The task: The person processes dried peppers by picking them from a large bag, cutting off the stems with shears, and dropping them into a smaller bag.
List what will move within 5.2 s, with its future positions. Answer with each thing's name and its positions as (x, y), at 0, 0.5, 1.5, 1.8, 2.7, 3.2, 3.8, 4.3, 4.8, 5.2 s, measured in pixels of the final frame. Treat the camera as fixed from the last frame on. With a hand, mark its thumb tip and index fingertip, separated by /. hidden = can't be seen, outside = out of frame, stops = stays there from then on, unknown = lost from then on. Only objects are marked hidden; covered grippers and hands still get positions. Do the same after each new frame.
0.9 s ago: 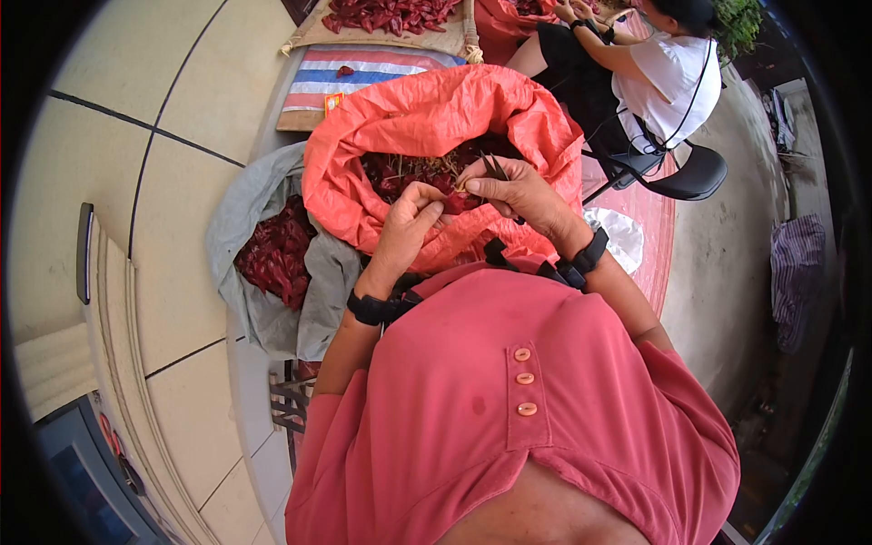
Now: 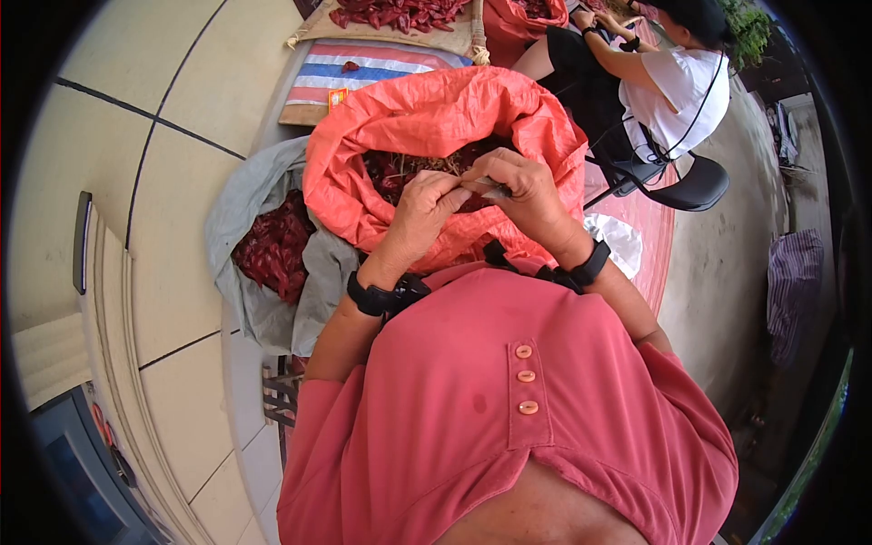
small black shears: (496, 188) (510, 170) (626, 193) (610, 242) (624, 237) (523, 180) (519, 195) (523, 184) (620, 194) (600, 240)
dried red pepper: hidden hidden hidden hidden (411, 189) (463, 181) (473, 201) (479, 204) (330, 229) hidden
left hand: (464, 195)/(464, 184) (474, 190)/(468, 180) (336, 230)/(332, 217) (286, 243)/(274, 231) (418, 188)/(417, 181) (445, 178)/(452, 169) (493, 207)/(485, 173) (488, 213)/(486, 209) (334, 235)/(331, 215) (355, 215)/(351, 203)
right hand: (475, 189)/(474, 177) (487, 163)/(483, 172) (615, 183)/(609, 186) (599, 233)/(597, 235) (613, 226)/(609, 222) (491, 192)/(487, 173) (489, 198)/(492, 190) (496, 187)/(497, 191) (605, 190)/(604, 190) (592, 240)/(592, 233)

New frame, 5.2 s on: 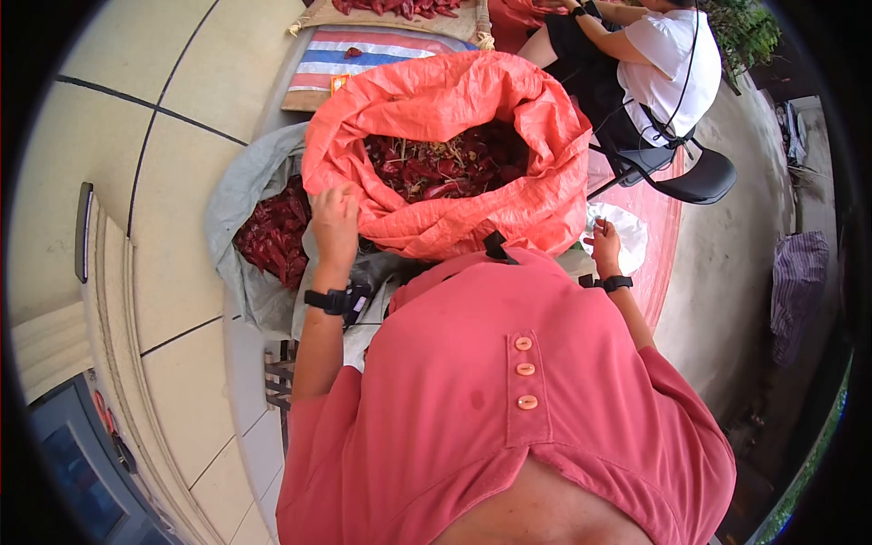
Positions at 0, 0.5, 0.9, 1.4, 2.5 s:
small black shears: (604, 229) (618, 232) (563, 173) (491, 152) (494, 161)
dried red pepper: (440, 191) (445, 173) (426, 149) (433, 158) (454, 186)
left hand: (353, 199)/(349, 187) (434, 180)/(431, 172) (419, 157)/(421, 147) (428, 165)/(438, 153) (468, 199)/(458, 193)
right hand: (595, 228)/(595, 222) (611, 226)/(609, 217) (539, 181)/(534, 170) (460, 166)/(460, 156) (469, 168)/(473, 173)

